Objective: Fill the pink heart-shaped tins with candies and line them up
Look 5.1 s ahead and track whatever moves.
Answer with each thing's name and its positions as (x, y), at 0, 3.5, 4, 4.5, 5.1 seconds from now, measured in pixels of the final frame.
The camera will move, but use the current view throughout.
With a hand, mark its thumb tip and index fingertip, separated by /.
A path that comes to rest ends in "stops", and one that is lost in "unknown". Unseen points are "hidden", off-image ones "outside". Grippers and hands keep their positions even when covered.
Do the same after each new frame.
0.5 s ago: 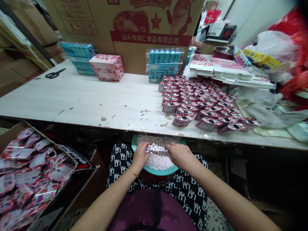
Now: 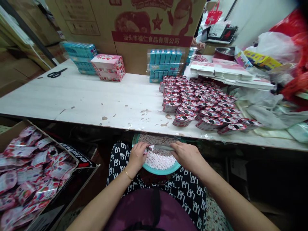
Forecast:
metal candy scoop: (164, 148) (172, 145) (165, 147) (159, 149) (159, 145)
pink heart-shaped tin: (148, 149) (169, 111) stops
pink heart-shaped tin: hidden (152, 145) (154, 146) (137, 141) (146, 146)
left hand: (145, 152)/(149, 145) (153, 151)/(154, 143) (153, 151)/(154, 145) (141, 146)/(137, 140) (146, 149)/(147, 142)

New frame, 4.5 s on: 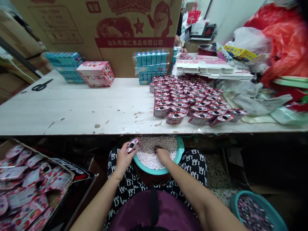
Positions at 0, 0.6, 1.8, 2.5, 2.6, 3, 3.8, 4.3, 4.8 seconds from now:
metal candy scoop: (156, 150) (155, 146) (157, 149) (156, 142) (159, 142) (156, 148) (164, 153) (164, 154) (154, 152)
pink heart-shaped tin: (133, 145) (143, 148) (143, 149) (146, 149) (144, 147) (142, 149) (160, 116) stops
pink heart-shaped tin: hidden hidden hidden hidden hidden hidden hidden (59, 185) (99, 168)
left hand: (137, 149)/(133, 143) (142, 152)/(143, 144) (141, 153)/(142, 146) (147, 153)/(146, 146) (146, 153)/(145, 146) (145, 152)/(145, 146) (120, 125)/(110, 115) (65, 185)/(58, 183) unknown
right hand: (159, 152)/(156, 150) (162, 148)/(160, 146) (163, 151)/(160, 148) (165, 146)/(162, 142) (167, 146)/(164, 141) (163, 151)/(159, 146) (174, 159)/(170, 154) (174, 156)/(169, 155) (156, 154)/(154, 150)

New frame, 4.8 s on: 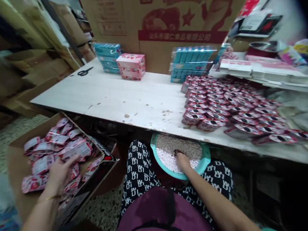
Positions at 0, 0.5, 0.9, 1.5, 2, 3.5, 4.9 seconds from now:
metal candy scoop: (175, 154) (185, 150) (189, 152) (191, 151) (173, 151) (184, 153) hidden
pink heart-shaped tin: (125, 154) (164, 149) (168, 149) (164, 146) (156, 145) (168, 149) (191, 125)
right hand: (177, 156)/(175, 152) (193, 157)/(188, 151) (199, 159)/(194, 154) (202, 157)/(197, 156) (181, 156)/(178, 152) (195, 156)/(188, 151) unknown

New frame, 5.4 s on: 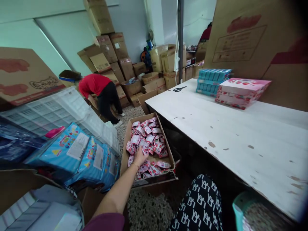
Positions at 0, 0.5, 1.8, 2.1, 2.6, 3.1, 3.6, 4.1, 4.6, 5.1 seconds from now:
pink heart-shaped tin: (144, 148) (215, 201) (255, 213) (251, 208) outside outside outside outside stops
pink heart-shaped tin: hidden hidden hidden hidden hidden hidden hidden (157, 146) (162, 151) outside
left hand: (147, 155)/(144, 146) (220, 212)/(217, 191) outside/(257, 208) (266, 226)/(254, 205) outside outside outside (161, 150)/(159, 144) (165, 156)/(161, 148) outside

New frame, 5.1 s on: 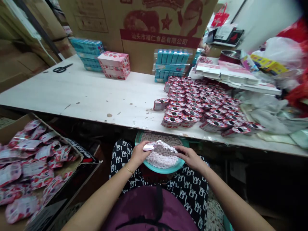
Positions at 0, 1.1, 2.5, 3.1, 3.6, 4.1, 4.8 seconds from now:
metal candy scoop: (168, 148) (166, 152) (175, 150) (167, 155) (161, 155) (161, 149) (170, 149)
pink heart-shaped tin: (149, 147) (143, 143) (142, 132) (158, 107) stops
pink heart-shaped tin: hidden hidden hidden hidden (60, 154) (63, 150) (158, 149)
left hand: (153, 151)/(151, 143) (139, 143)/(140, 141) (139, 132)/(140, 130) (142, 104)/(144, 105) (72, 161)/(64, 151) (49, 153)/(61, 148) (159, 153)/(161, 145)
right hand: (176, 154)/(172, 149) (172, 154)/(168, 152) (184, 155)/(180, 150) (177, 161)/(173, 156) (164, 157)/(161, 155) (163, 154)/(161, 152) (178, 152)/(175, 152)

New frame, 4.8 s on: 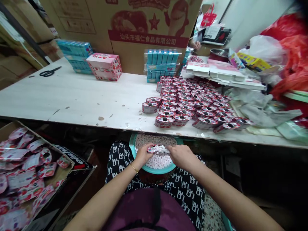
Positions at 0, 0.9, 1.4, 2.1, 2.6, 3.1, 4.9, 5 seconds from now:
metal candy scoop: (163, 150) (153, 149) (156, 150) (169, 151) (170, 157) (171, 161) (152, 150) (155, 149)
pink heart-shaped tin: (152, 150) (131, 145) (145, 151) (144, 147) (140, 144) (146, 134) (152, 108) (152, 108)
pink heart-shaped tin: hidden hidden hidden hidden hidden hidden (59, 166) (101, 157)
left hand: (153, 154)/(155, 145) (134, 149)/(131, 142) (145, 154)/(148, 145) (146, 151)/(144, 144) (143, 149)/(141, 140) (150, 139)/(146, 129) (81, 168)/(75, 158) (105, 162)/(100, 153)
right hand: (171, 152)/(168, 151) (159, 153)/(156, 148) (166, 152)/(163, 151) (179, 156)/(174, 150) (178, 162)/(174, 156) (179, 166)/(175, 160) (156, 154)/(155, 151) (160, 154)/(157, 150)

